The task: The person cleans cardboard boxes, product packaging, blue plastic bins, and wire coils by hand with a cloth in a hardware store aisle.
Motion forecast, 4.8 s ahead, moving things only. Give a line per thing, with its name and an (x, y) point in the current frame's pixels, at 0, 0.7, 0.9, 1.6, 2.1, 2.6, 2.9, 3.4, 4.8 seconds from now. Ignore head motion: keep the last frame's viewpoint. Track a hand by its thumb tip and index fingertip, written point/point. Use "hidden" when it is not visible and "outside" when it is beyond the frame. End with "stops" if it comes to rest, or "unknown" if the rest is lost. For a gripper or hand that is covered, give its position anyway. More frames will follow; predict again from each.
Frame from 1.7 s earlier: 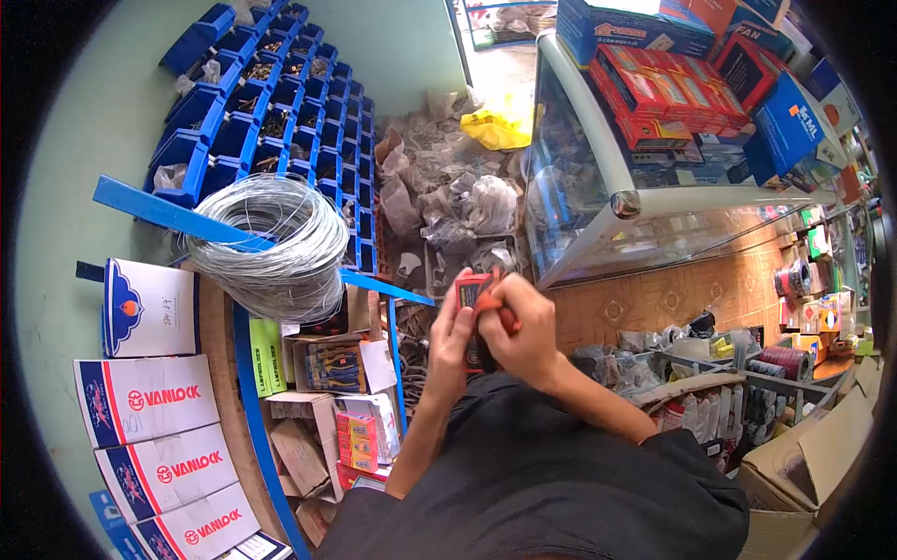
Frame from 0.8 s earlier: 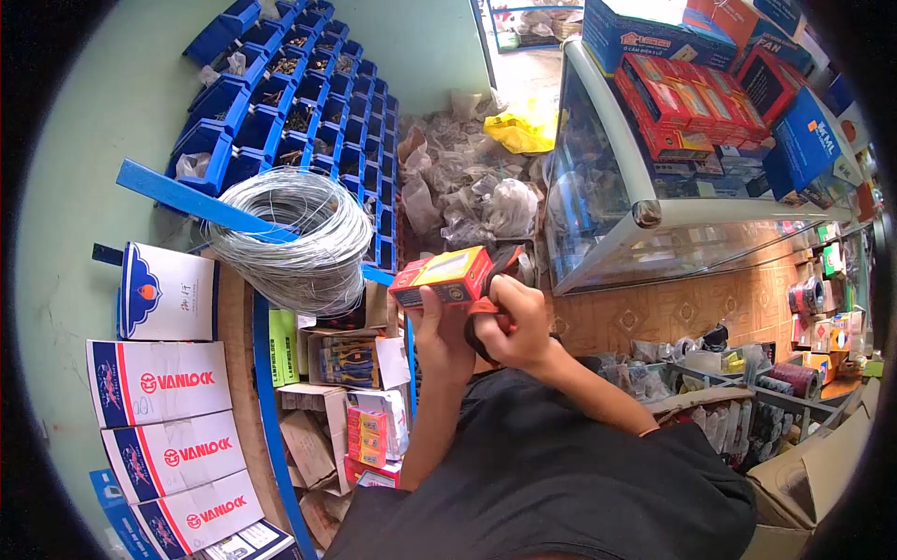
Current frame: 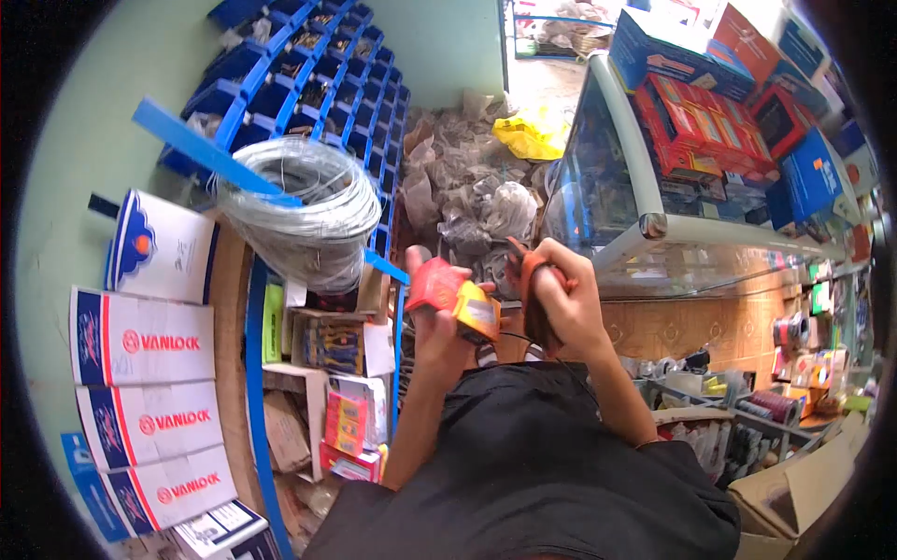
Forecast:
small red and yellow product box: (453, 298) (429, 375) (410, 384) (353, 392) (342, 369) (341, 376) (346, 370) hidden hidden
orange-brown cloth: (534, 291) (442, 344) (437, 368) (496, 342) (515, 345) (533, 347) (550, 341) (561, 310) (622, 309)
left hand: (441, 318)/(429, 253) (450, 384)/(408, 355) (428, 389)/(386, 367) (362, 385)/(354, 388) (351, 368)/(334, 368) (346, 377)/(328, 375) (348, 375)/(332, 368) (489, 299)/(499, 267) (629, 349)/(630, 285)
right hand: (532, 270)/(529, 276) (419, 322)/(435, 323) (412, 339)/(423, 334) (479, 320)/(495, 317) (499, 322)/(516, 318) (518, 324)/(532, 321) (538, 322)/(551, 320) (574, 287)/(561, 287) (638, 302)/(618, 275)

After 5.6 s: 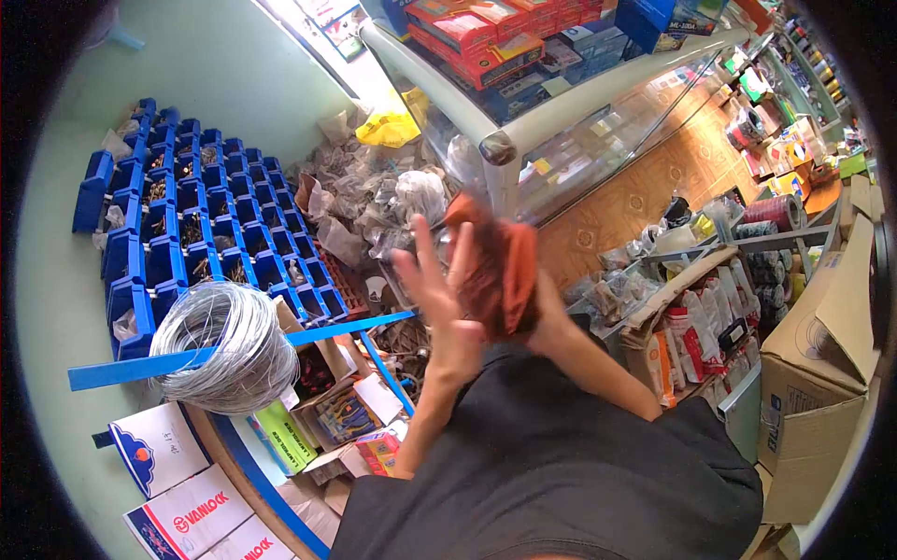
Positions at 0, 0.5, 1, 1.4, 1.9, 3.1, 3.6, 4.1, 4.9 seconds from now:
orange-brown cloth: (496, 273) (475, 242) (620, 232) (614, 269) (625, 267) (473, 204) (460, 190) (493, 195) (457, 247)
small red and yellow product box: (446, 24) (446, 24) (446, 24) (446, 24) (363, 49) (444, 235) (443, 237) (468, 266) (420, 258)
left hand: (469, 327)/(396, 242) (536, 328)/(512, 256) (465, 243)/(459, 209) (489, 38)/(457, 0) (333, 54)/(348, 32) (446, 267)/(427, 224) (452, 261)/(407, 214) (402, 259)/(428, 220) (402, 252)/(403, 220)
right hand: (525, 236)/(485, 224) (502, 219)/(480, 228) (609, 226)/(593, 201) (609, 265)/(615, 228) (635, 261)/(625, 233) (469, 270)/(458, 205) (463, 257)/(454, 195) (511, 260)/(493, 222) (465, 297)/(456, 240)

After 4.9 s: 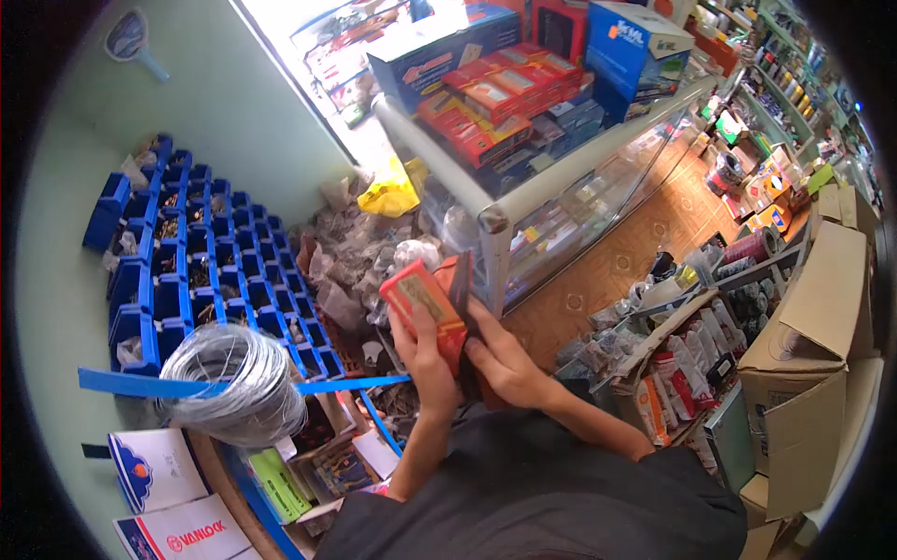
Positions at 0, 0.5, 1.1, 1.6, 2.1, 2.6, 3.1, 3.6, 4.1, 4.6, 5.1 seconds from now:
orange-brown cloth: (460, 301) (499, 346) (511, 347) (513, 359) (529, 339) (526, 341) (500, 327) (456, 314) (405, 269) (438, 238) (462, 305)
small red and yellow product box: (426, 314) (442, 298) (439, 298) (455, 310) (464, 319) (458, 320) (447, 315) (431, 339) (401, 307) (445, 278) (434, 296)
left hand: (415, 304)/(414, 279) (388, 303)/(415, 265) (402, 285)/(431, 254) (423, 276)/(449, 256) (401, 335)/(408, 283) (403, 335)/(403, 285) (399, 311)/(432, 284) (401, 324)/(439, 292) (396, 313)/(413, 285) (436, 303)/(432, 282) (439, 306)/(449, 286)
right hand: (467, 343)/(459, 295) (511, 335)/(496, 309) (532, 329)/(508, 308) (526, 342)/(501, 326) (551, 325)/(524, 303) (550, 329)/(526, 308) (522, 364)/(504, 326) (477, 358)/(456, 311) (426, 312)/(415, 259) (469, 272)/(450, 255) (461, 300)/(461, 280)

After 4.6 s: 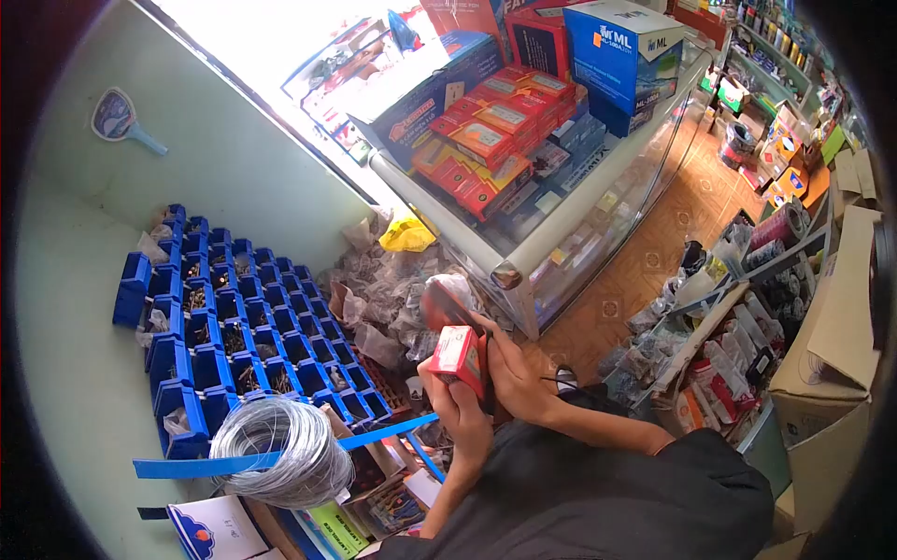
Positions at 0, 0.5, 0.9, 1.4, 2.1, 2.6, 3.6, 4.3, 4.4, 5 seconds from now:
orange-brown cloth: (451, 311) (484, 370) hidden hidden (480, 391) (491, 387) (472, 359) (456, 394) (452, 394) (468, 361)
small red and yellow product box: (460, 358) (450, 369) (517, 370) (501, 389) (463, 397) (465, 399) (442, 360) (438, 370) (415, 365) (430, 375)
left hand: (456, 378)/(452, 351) (463, 371)/(472, 347) (519, 384)/(505, 379) (501, 399)/(492, 396) (442, 380)/(470, 362) (439, 381)/(449, 352) (444, 371)/(439, 341) (421, 386)/(455, 348) (384, 381)/(423, 339) (428, 383)/(401, 355)
right hand: (485, 342)/(466, 324) (483, 367)/(481, 345) (438, 419)/(463, 410) (434, 418)/(460, 416) (470, 411)/(469, 364) (488, 387)/(470, 352) (466, 365)/(462, 320) (453, 389)/(433, 343) (446, 404)/(426, 358) (455, 356)/(463, 337)

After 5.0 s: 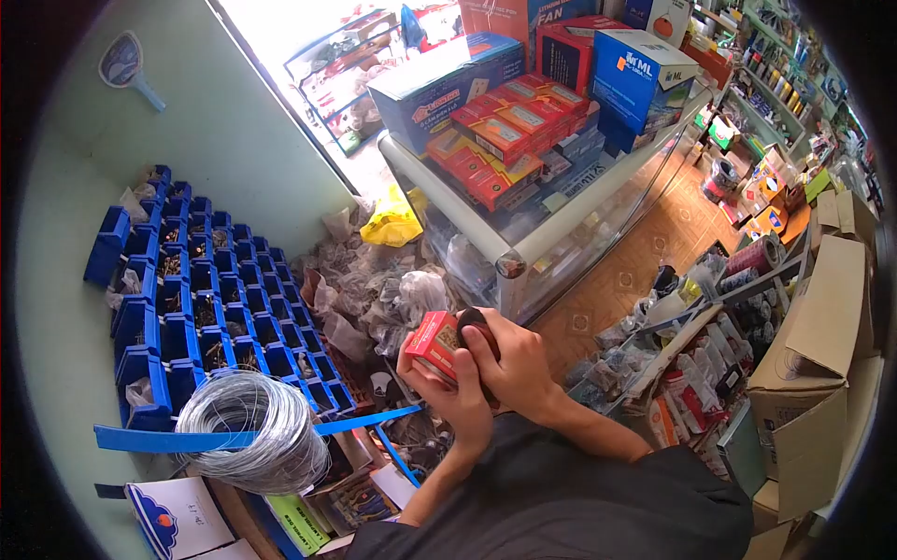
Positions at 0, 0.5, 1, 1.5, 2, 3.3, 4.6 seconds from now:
orange-brown cloth: (476, 339) (496, 344) (482, 358) (488, 371) (476, 374) (441, 338) (482, 357)
small red and yellow product box: (439, 350) (474, 359) (458, 359) (461, 374) (460, 383) (406, 310) (445, 339)
left hand: (440, 356)/(407, 329) (456, 346)/(459, 312) (439, 348)/(444, 315) (430, 353)/(461, 330) (438, 378)/(469, 340) (369, 323)/(388, 280) (430, 328)/(416, 293)
right hand: (467, 332)/(471, 316) (498, 317)/(502, 313) (482, 336)/(497, 338) (471, 371)/(477, 342) (455, 377)/(438, 328) (431, 342)/(442, 318) (477, 333)/(488, 343)

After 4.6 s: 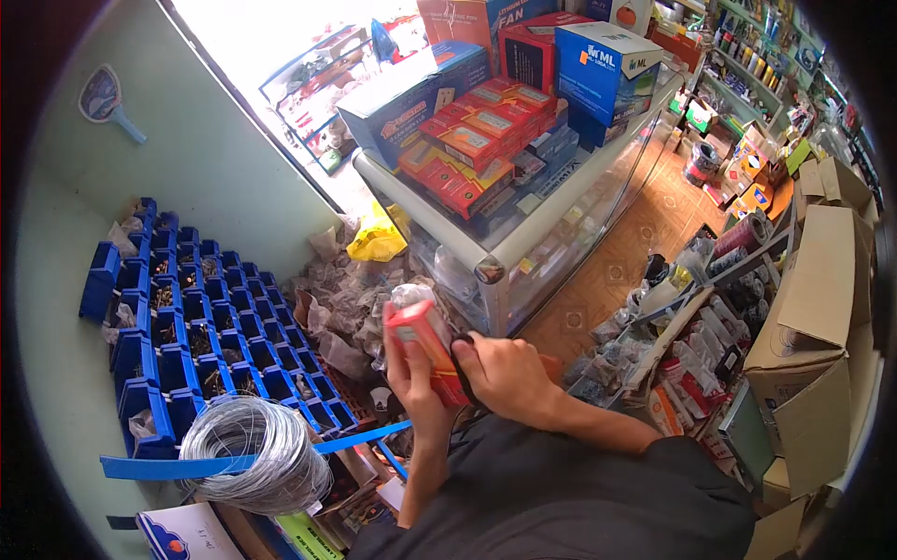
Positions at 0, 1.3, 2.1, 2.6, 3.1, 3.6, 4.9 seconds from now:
orange-brown cloth: (467, 364) (479, 357) (464, 369) (479, 388) (501, 368) (446, 368) (511, 325)
small red and yellow product box: (428, 350) (451, 357) (436, 368) (428, 366) (437, 356) (405, 340) (499, 370)
left hand: (411, 340)/(396, 307) (445, 368)/(426, 323) (425, 388)/(412, 333) (377, 380)/(378, 324) (389, 352)/(423, 320) (388, 361)/(406, 326) (496, 385)/(478, 337)
right hand: (458, 341)/(473, 350) (460, 355)/(477, 325) (458, 374)/(447, 317) (460, 396)/(478, 366) (484, 392)/(491, 363) (445, 407)/(443, 367) (540, 304)/(491, 305)

